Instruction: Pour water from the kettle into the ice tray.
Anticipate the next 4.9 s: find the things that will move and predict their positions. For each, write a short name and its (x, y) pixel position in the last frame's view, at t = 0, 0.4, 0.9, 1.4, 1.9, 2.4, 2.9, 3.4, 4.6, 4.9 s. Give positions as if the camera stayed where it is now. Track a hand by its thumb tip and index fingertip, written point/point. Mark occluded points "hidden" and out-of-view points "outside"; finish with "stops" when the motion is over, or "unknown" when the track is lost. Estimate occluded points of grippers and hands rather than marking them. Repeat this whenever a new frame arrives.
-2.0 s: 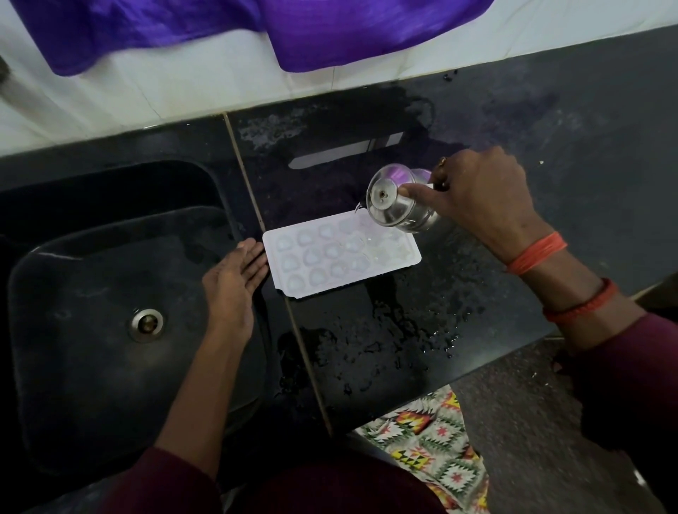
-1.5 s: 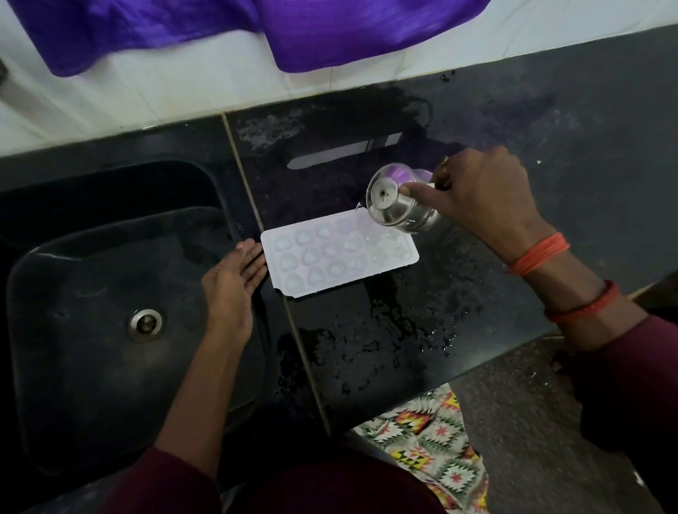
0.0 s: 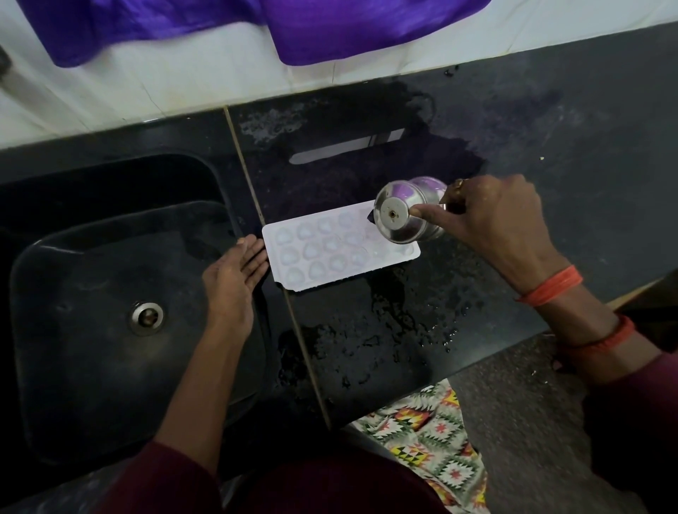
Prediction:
small steel kettle with lid: (410, 210) (413, 203) (413, 201) (413, 203) (411, 212) (414, 219) (413, 226) (417, 225) (411, 225) (394, 229)
right hand: (413, 203)/(449, 201) (417, 197)/(452, 197) (417, 197)/(451, 192) (416, 199)/(452, 196) (421, 203)/(450, 211) (422, 219)/(447, 217) (421, 230)/(444, 224) (426, 227)/(446, 224) (424, 223)/(448, 226) (403, 234)/(424, 229)

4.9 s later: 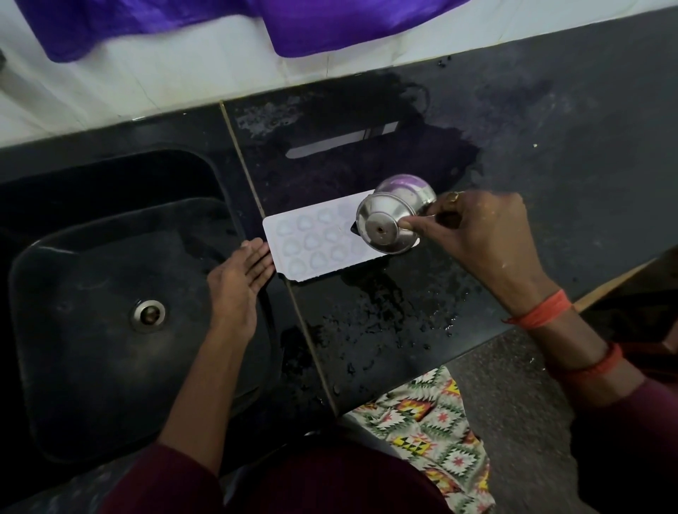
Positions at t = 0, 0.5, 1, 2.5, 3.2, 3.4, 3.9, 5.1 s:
small steel kettle with lid: (394, 214) (386, 212) (389, 204) (382, 201) (377, 186) (379, 183) (382, 178) (368, 170)
right hand: (404, 217)/(424, 214) (394, 217)/(413, 215) (395, 212)/(415, 207) (393, 203)/(414, 199) (386, 189)/(408, 186) (390, 186)/(411, 184) (391, 183)/(412, 183) (375, 172)/(395, 168)

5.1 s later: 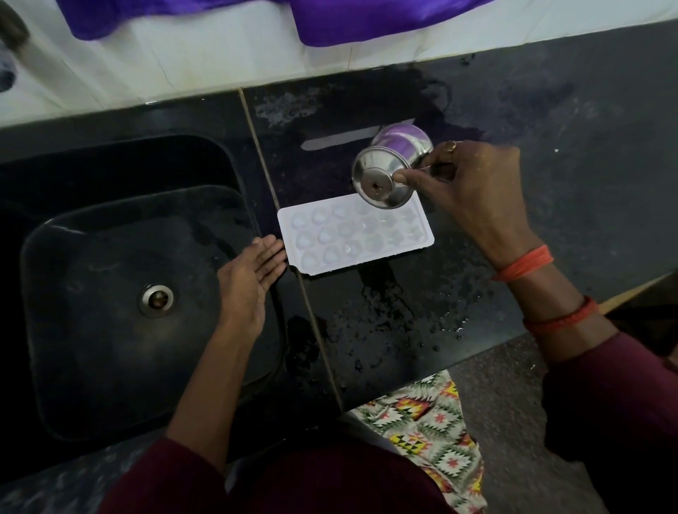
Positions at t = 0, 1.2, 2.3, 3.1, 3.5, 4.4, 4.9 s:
small steel kettle with lid: (391, 166) (382, 168) (350, 176) (350, 174) (352, 171) (364, 177) (361, 194)
right hand: (399, 169)/(419, 166) (389, 166)/(410, 161) (353, 175)/(376, 164) (354, 173)/(374, 162) (356, 171)/(377, 161) (371, 177)/(391, 174) (366, 203)/(385, 196)

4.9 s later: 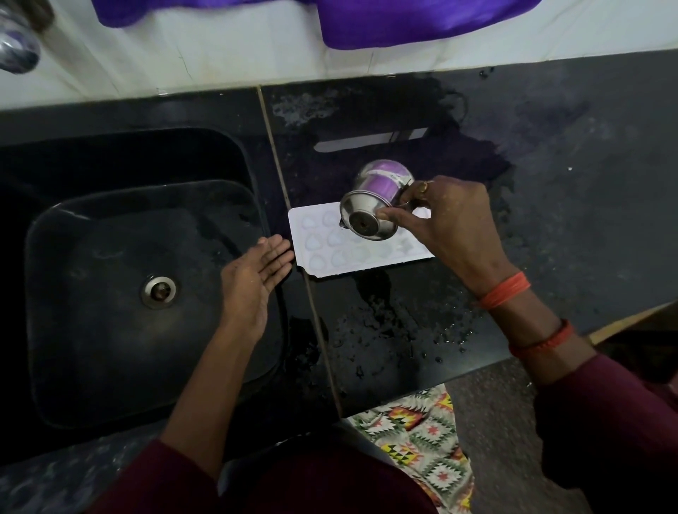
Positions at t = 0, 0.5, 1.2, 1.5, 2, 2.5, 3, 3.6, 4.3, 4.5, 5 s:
small steel kettle with lid: (376, 199) (378, 196) (377, 202) (383, 207) (378, 226) (379, 217) (378, 217) (367, 221) (351, 224) stops
right hand: (381, 208)/(400, 203) (382, 207)/(400, 201) (386, 203)/(403, 199) (390, 213)/(409, 209) (384, 241)/(404, 236) (386, 234)/(407, 229) (387, 236)/(408, 230) (373, 229)/(390, 226) (358, 238)/(376, 235) stops

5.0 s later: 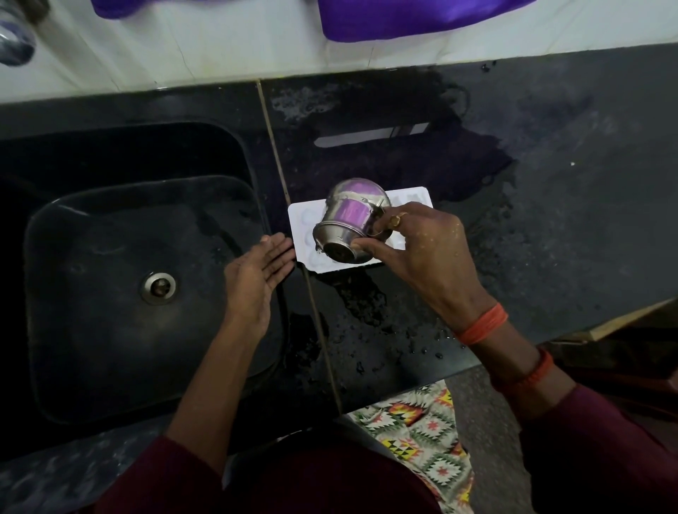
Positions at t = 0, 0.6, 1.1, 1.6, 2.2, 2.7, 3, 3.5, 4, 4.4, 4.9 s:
small steel kettle with lid: (351, 220) (352, 210) (351, 193) (348, 185) (349, 182) (352, 194) (351, 187) (343, 179) stops
right hand: (356, 237)/(376, 234) (358, 214)/(377, 210) (356, 205)/(372, 199) (353, 204)/(374, 197) (353, 203)/(375, 197) (354, 203)/(373, 199) (356, 192)/(373, 189) (347, 189)/(365, 184) stops

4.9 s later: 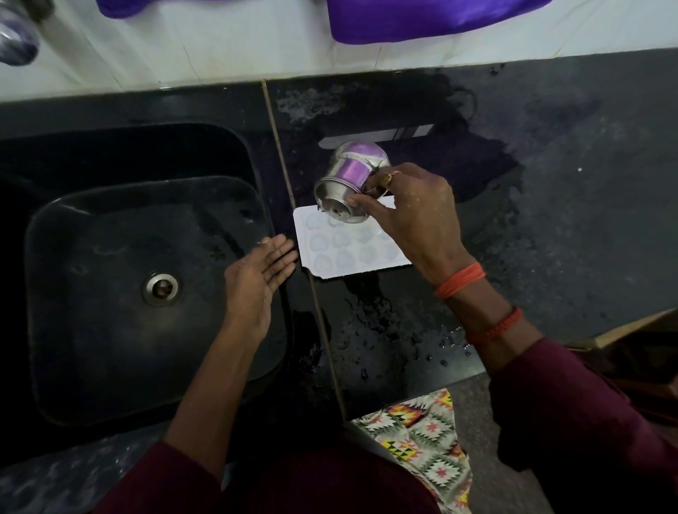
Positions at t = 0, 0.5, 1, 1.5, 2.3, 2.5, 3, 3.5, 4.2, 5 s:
small steel kettle with lid: (351, 182) (349, 177) (353, 177) (362, 148) (358, 136) (357, 129) (351, 109) stops
white plastic ice tray: (370, 236) (370, 236) (370, 236) (370, 236) (370, 236) (370, 236) (370, 236) (374, 234) (368, 237) (234, 272)
left hand: (269, 243)/(285, 241) (271, 241)/(286, 240) (270, 239)/(286, 238) (272, 238)/(287, 238) (279, 235)/(293, 235) (279, 234)/(294, 235) (289, 239)/(296, 234) (288, 230)/(292, 235) (291, 227)/(296, 234) (131, 281)/(144, 283)
right hand: (353, 193)/(372, 189) (352, 192)/(369, 185) (363, 172)/(378, 172) (389, 145)/(388, 162) (378, 146)/(374, 155) (376, 142)/(370, 150) (391, 148)/(391, 145) (446, 200)/(444, 204) (439, 205)/(435, 213) (323, 211)/(325, 221)

